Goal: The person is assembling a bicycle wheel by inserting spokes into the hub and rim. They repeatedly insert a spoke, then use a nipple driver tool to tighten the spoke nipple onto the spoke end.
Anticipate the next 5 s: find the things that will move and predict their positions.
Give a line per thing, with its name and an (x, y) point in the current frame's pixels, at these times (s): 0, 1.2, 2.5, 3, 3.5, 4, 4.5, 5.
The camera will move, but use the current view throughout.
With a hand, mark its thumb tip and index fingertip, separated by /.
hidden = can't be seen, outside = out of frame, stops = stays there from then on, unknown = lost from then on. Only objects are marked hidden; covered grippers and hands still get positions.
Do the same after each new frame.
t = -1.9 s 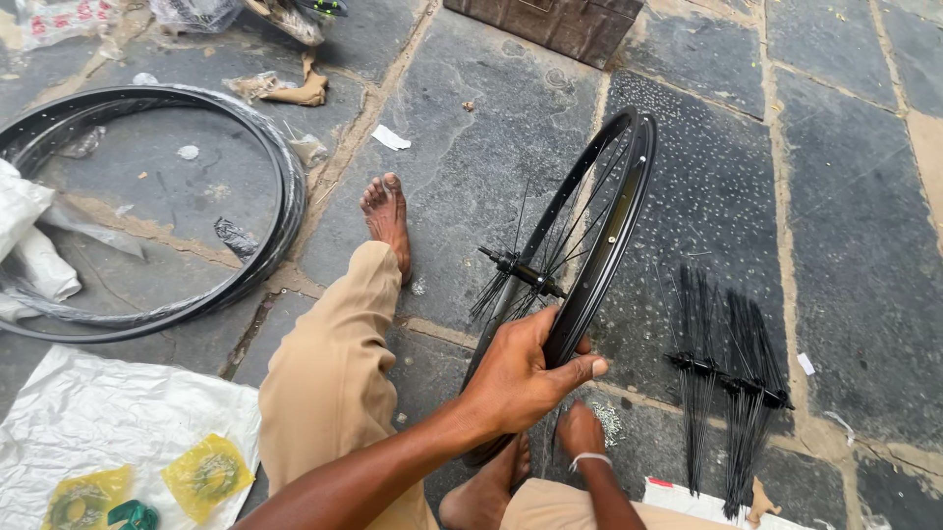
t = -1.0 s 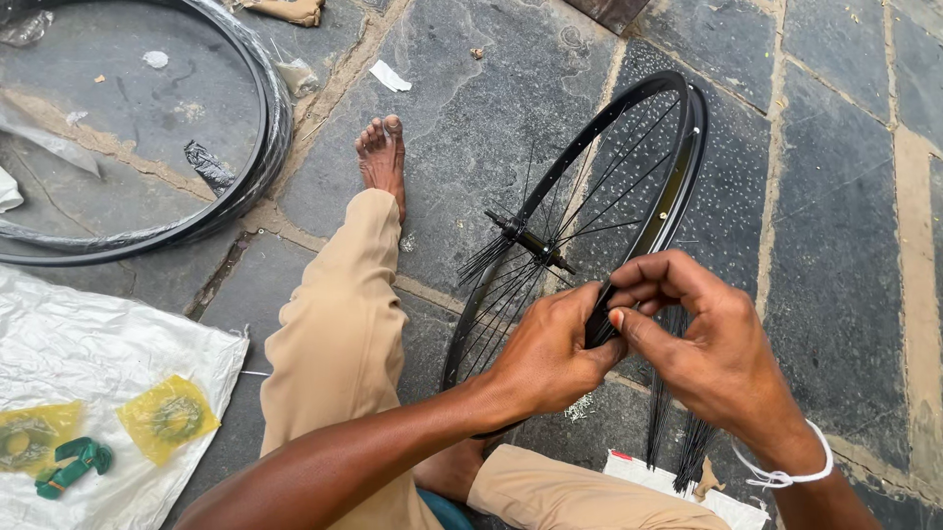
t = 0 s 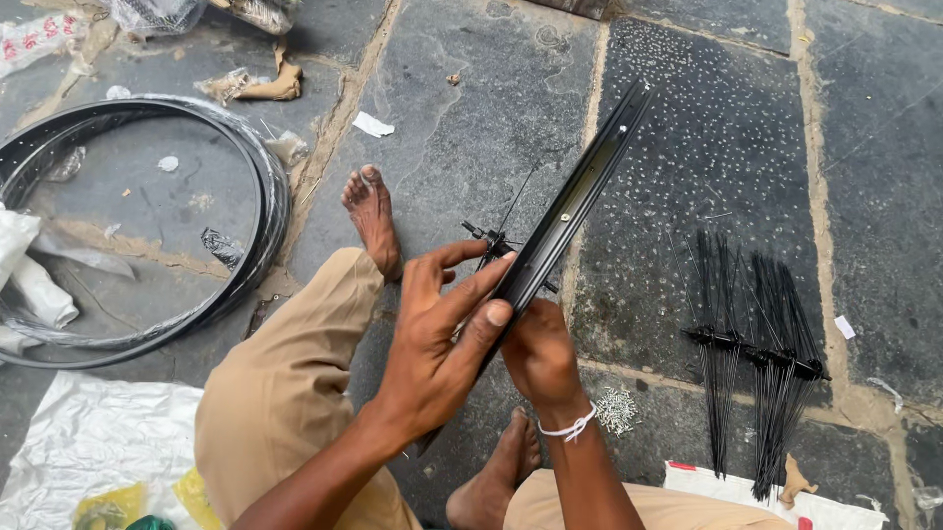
black bicycle wheel with hub and spokes: (538, 253) (557, 249) (588, 249) (587, 248) (592, 252) (578, 253) (576, 248) (591, 244)
round metal spoke key: hidden (558, 371) (660, 307) (630, 306) (598, 303) (590, 304) (598, 304) (617, 294)
left hand: (503, 315)/(506, 259) (486, 277)/(482, 240) (485, 281)/(487, 245) (484, 279)/(486, 245) (488, 285)/(490, 249) (469, 286)/(447, 291) (471, 275)/(455, 278) (499, 274)/(490, 281)
right hand: (525, 309)/(499, 294) (553, 388)/(554, 376) (506, 321)/(533, 304) (496, 328)/(517, 307) (486, 310)/(486, 272) (497, 302)/(480, 288) (489, 315)/(490, 277) (493, 309)/(502, 278)

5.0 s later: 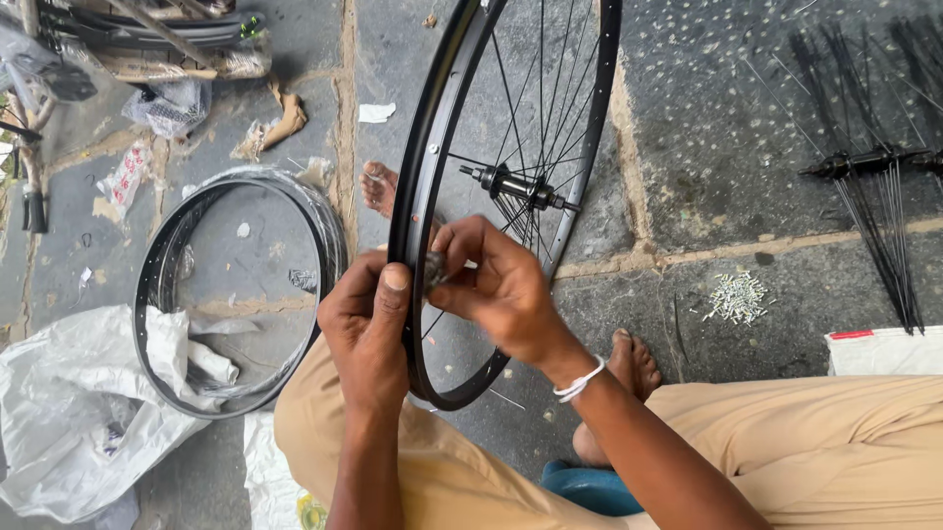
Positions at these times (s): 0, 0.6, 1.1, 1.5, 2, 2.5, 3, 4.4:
black bicycle wheel with hub and spokes: (504, 185) (498, 196) (488, 201) (484, 186) (452, 202) (437, 223) (422, 227) (415, 244)
round metal spoke key: (435, 268) (538, 280) (583, 285) (608, 288) (603, 320) stops
small silver spoke nipple: hidden hidden hidden hidden hidden hidden (426, 146) (416, 213)
left hand: (401, 266)/(415, 269) (401, 279)/(404, 272) (410, 261)/(411, 249) (481, 315)/(444, 284) (501, 301)/(448, 273) (489, 300)/(446, 255) (500, 303)/(437, 270) (371, 341)/(355, 278)
right hand: (438, 292)/(431, 260) (424, 315)/(411, 262) (438, 287)/(440, 256) (599, 285)/(619, 286) (668, 324)/(675, 310) (672, 320)/(679, 308) (695, 232)/(688, 243) (449, 339)/(420, 297)

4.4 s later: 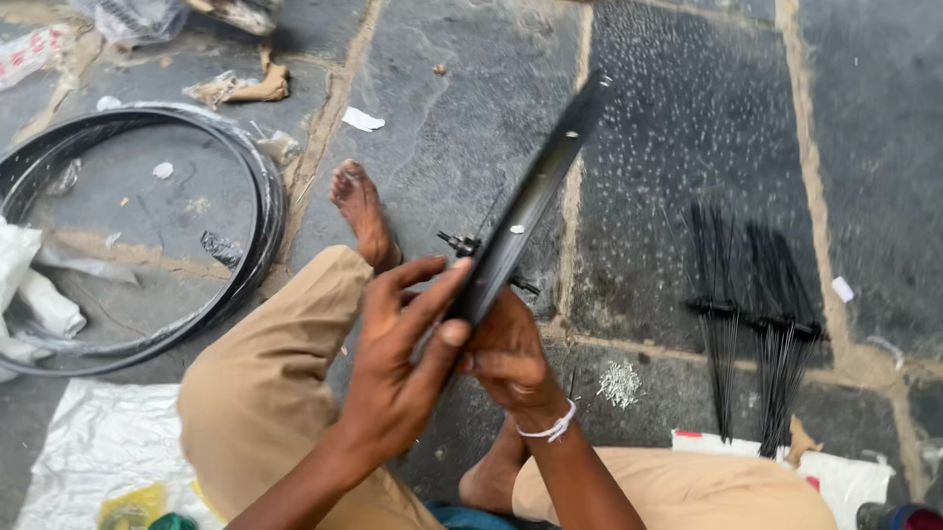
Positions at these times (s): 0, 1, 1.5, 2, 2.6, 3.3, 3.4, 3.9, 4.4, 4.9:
black bicycle wheel with hub and spokes: (504, 253) (538, 255) (542, 251) (538, 257) (538, 259) (533, 261) (526, 259) (527, 252) stops
small silver spoke nipple: (517, 228) (495, 230) (482, 226) (475, 226) (462, 243) (449, 238) (441, 238) (501, 235) (511, 232) (512, 235)
left hand: (460, 325)/(462, 264) (450, 320)/(447, 266) (443, 317)/(437, 269) (436, 315)/(432, 261) (376, 357)/(400, 334) (377, 359)/(397, 335) (374, 338)/(398, 308) (431, 327)/(440, 284) (445, 322)/(454, 277) (442, 300)/(450, 280)
right hand: (485, 345)/(466, 300) (455, 326)/(429, 330) (449, 352)/(433, 300) (461, 293)/(448, 319) (446, 307)/(442, 334) (443, 305)/(435, 332) (443, 305)/(435, 333) (471, 303)/(441, 310) (477, 306)/(449, 315) (490, 299)/(477, 296)

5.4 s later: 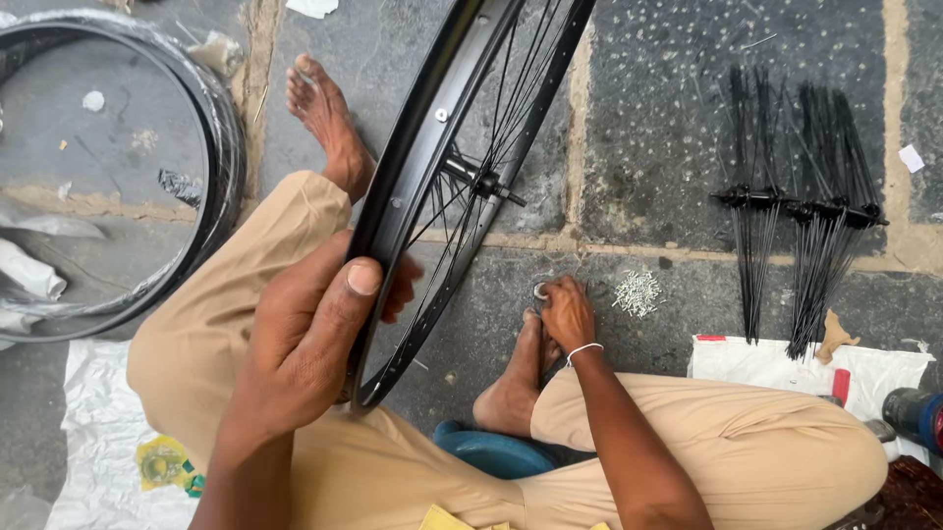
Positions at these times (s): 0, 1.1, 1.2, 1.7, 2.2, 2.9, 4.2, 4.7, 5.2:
black bicycle wheel with hub and spokes: (464, 177) (459, 168) (462, 170) (470, 174) (482, 178) (463, 169) (488, 168) (469, 150) (488, 148)
round metal spoke key: (542, 291) (396, 286) (404, 281) (397, 282) (398, 281) (368, 284) (408, 265) (469, 186) hidden
left hand: (365, 270)/(403, 280) (302, 286)/(306, 226) (298, 288)/(305, 229) (299, 297)/(311, 232) (319, 297)/(329, 239) (305, 282)/(303, 271) (344, 270)/(352, 255) (350, 206)/(385, 206) (417, 128)/(463, 159)
right hand: (549, 304)/(543, 295) (387, 323)/(401, 288) (388, 316)/(404, 284) (373, 324)/(391, 286) (376, 314)/(396, 281) (367, 328)/(346, 268) (370, 282)/(389, 252) (463, 213)/(468, 188) (563, 269)/(582, 260)

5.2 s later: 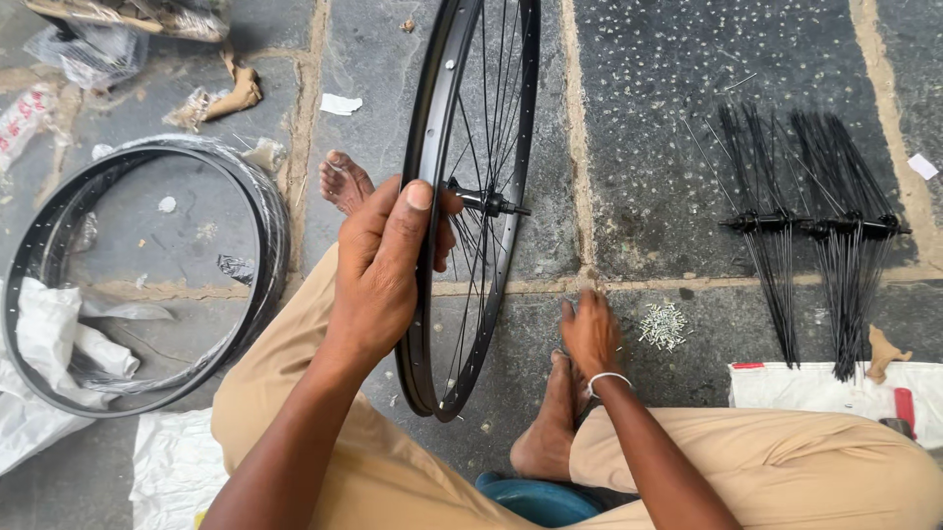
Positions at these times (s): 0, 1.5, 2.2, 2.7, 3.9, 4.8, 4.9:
black bicycle wheel with hub and spokes: (471, 200) (489, 174) (488, 174) (486, 185) (456, 219) (507, 216) (499, 215)
left hand: (416, 191)/(454, 211) (498, 293)/(470, 252) (504, 273)/(469, 214) (487, 269)/(458, 196) (498, 306)/(456, 240) (549, 316)/(517, 279) (554, 318)/(520, 278)
right hand: (565, 304)/(582, 295) (481, 264)/(472, 254) (477, 242)/(474, 225) (495, 279)/(492, 273) (631, 354)/(626, 331) (615, 234)/(601, 228) (543, 275)/(534, 255)

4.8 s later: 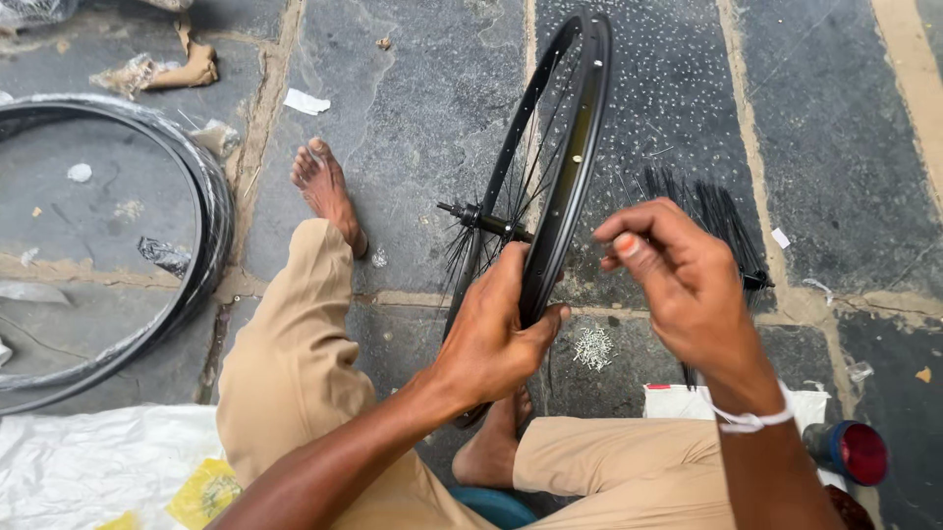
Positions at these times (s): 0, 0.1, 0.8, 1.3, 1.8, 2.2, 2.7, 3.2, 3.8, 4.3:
black bicycle wheel with hub and spokes: (530, 224) (524, 221) (518, 217) (490, 222) (492, 230) (502, 224) (510, 222) (506, 206) (515, 218) (549, 208)
round metal spoke key: (521, 350) (521, 350) (521, 350) (521, 350) (521, 350) hidden hidden hidden (522, 344) (505, 260)
small silver spoke nipple: hidden (573, 265) (546, 267) (481, 275) hidden hidden hidden hidden hidden hidden
left hand: (558, 314)/(533, 279) (563, 316)/(537, 278) (560, 307)/(535, 275) (523, 315)/(498, 278) (482, 263)/(472, 257) (492, 268)/(484, 217) (493, 266)/(485, 214) (495, 250)/(488, 197) (461, 239)/(458, 203) (458, 235)/(454, 202)
right hand: (623, 249)/(608, 244) (584, 271)/(575, 254) (539, 295)/(559, 243) (634, 286)/(626, 260) (512, 257)/(493, 243) (515, 256)/(483, 245) (509, 280)/(481, 258) (521, 285)/(492, 229) (519, 361)/(523, 348) (477, 275)/(494, 249)

